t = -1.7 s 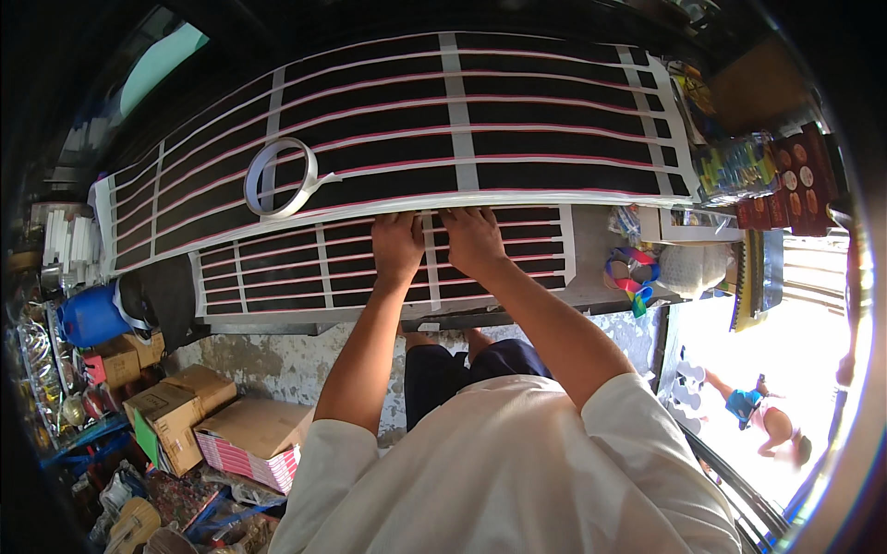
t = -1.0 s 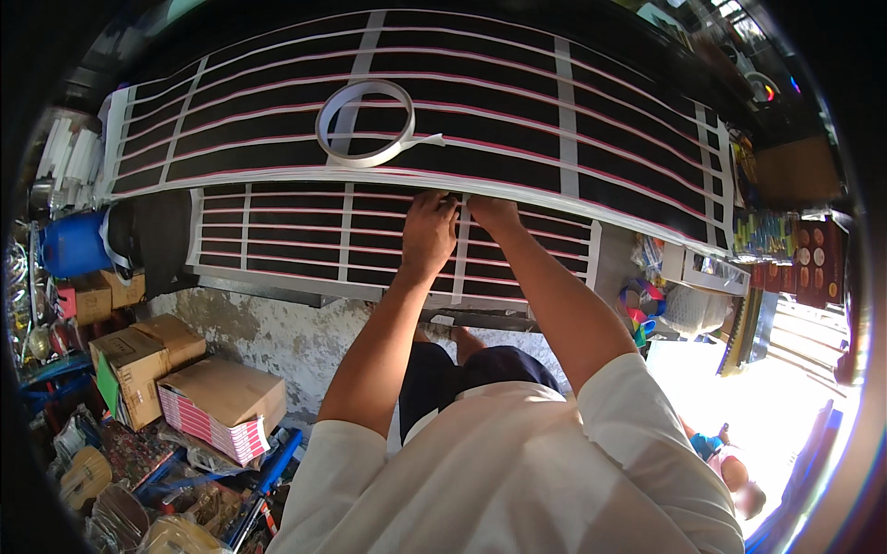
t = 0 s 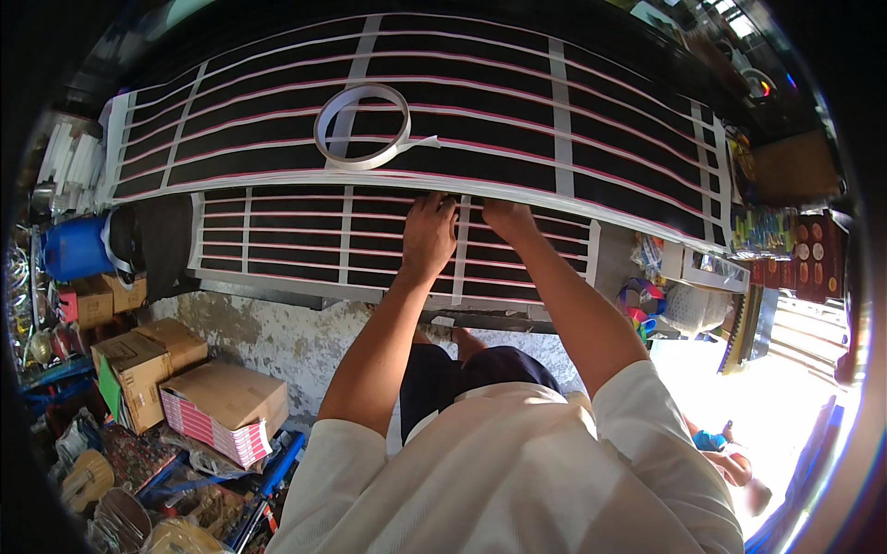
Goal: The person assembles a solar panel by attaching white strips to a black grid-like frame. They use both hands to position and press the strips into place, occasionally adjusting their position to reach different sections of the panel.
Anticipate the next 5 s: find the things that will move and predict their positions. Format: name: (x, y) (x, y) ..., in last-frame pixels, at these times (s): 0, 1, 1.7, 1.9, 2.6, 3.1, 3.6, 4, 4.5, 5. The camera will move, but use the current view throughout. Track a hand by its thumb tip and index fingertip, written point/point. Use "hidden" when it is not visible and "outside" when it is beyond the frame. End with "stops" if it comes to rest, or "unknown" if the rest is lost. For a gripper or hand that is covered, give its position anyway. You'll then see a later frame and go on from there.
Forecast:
left hand: (452, 215)/(453, 201) (453, 202)/(451, 195) (452, 199)/(451, 199) (453, 200)/(451, 199) (452, 210)/(452, 199) (459, 211)/(461, 204) (457, 199)/(456, 193) (459, 194)/(452, 184) (456, 205)/(458, 193) (471, 189)/(481, 177)
right hand: (490, 204)/(483, 197) (474, 206)/(477, 196) (476, 202)/(478, 195) (481, 207)/(481, 199) (495, 231)/(480, 203) (491, 234)/(480, 202) (493, 234)/(477, 205) (487, 235)/(477, 206) stops

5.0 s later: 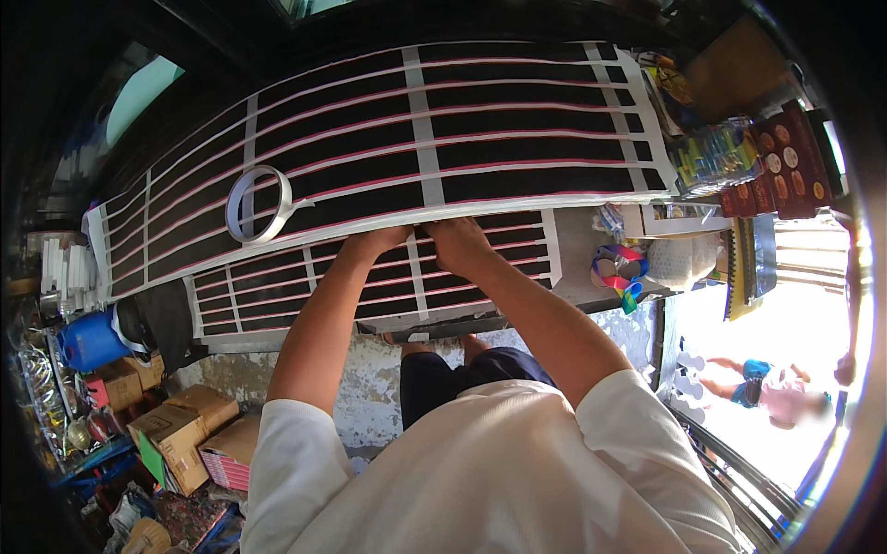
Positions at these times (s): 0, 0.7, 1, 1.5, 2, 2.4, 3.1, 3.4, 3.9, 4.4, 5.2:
left hand: (413, 207)/(417, 193) (416, 212)/(410, 191) (417, 204)/(413, 190) (410, 211)/(405, 193) (409, 209)/(405, 189) (394, 206)/(401, 193) (397, 213)/(400, 196) (404, 208)/(405, 190) (353, 262)/(338, 243) (333, 269)/(308, 251) (350, 287)/(355, 251)
right hand: (441, 250)/(426, 224) (442, 249)/(427, 224) (442, 249)/(425, 224) (443, 248)/(427, 225) (440, 247)/(425, 221) (444, 249)/(431, 223) (459, 253)/(445, 228) (469, 263)/(458, 239) (544, 233)/(552, 214) (554, 214)/(557, 204) (536, 221)/(553, 206)

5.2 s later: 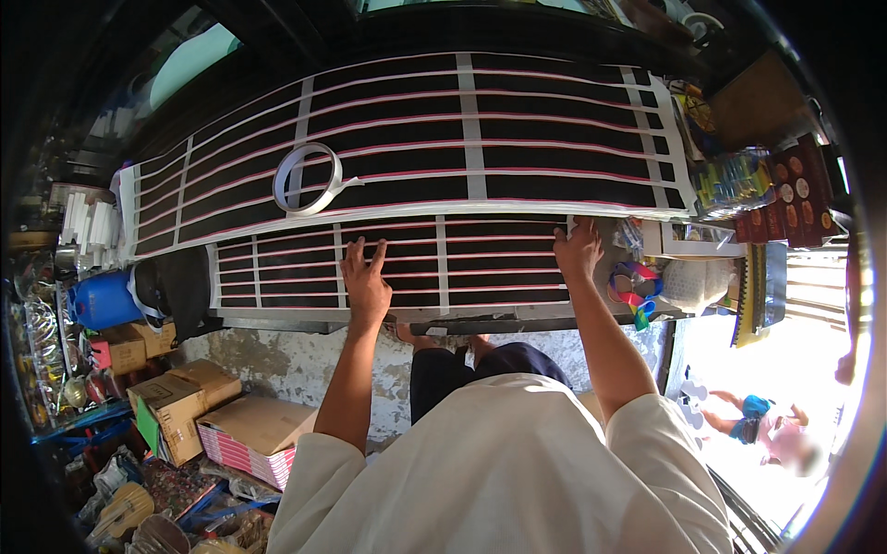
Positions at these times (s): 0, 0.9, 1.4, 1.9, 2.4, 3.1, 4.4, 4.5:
left hand: (374, 276)/(383, 242) (379, 277)/(394, 239) (394, 266)/(396, 238) (396, 270)/(403, 238) (383, 243)/(372, 227) (398, 237)/(381, 226) (415, 257)/(409, 247) (416, 257)/(410, 247)
right hand: (560, 232)/(577, 220) (570, 229)/(581, 216) (570, 227)/(579, 215) (569, 224)/(580, 211) (456, 239)/(453, 225) (458, 238)/(458, 224) stops

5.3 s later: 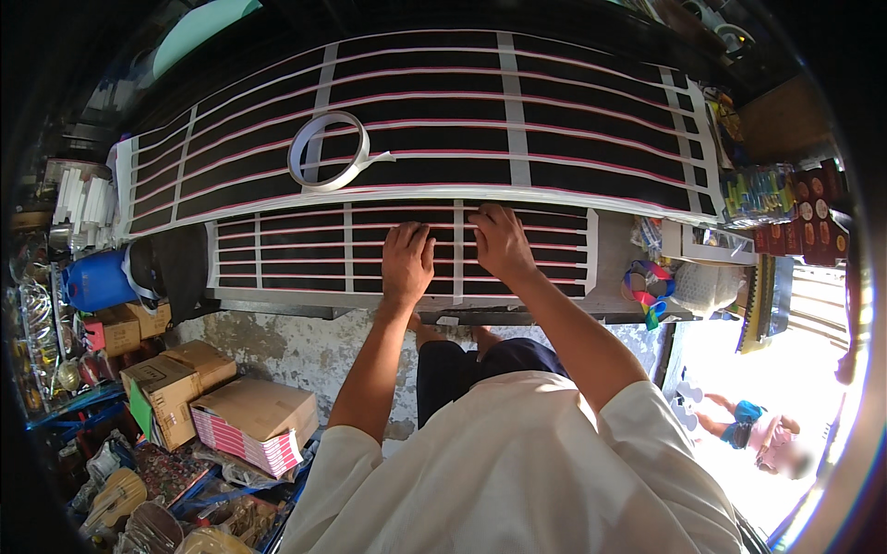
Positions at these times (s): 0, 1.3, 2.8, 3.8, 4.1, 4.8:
left hand: (431, 240)/(427, 227) (441, 224)/(444, 214) (453, 217)/(458, 207) (443, 220)/(447, 208) stops

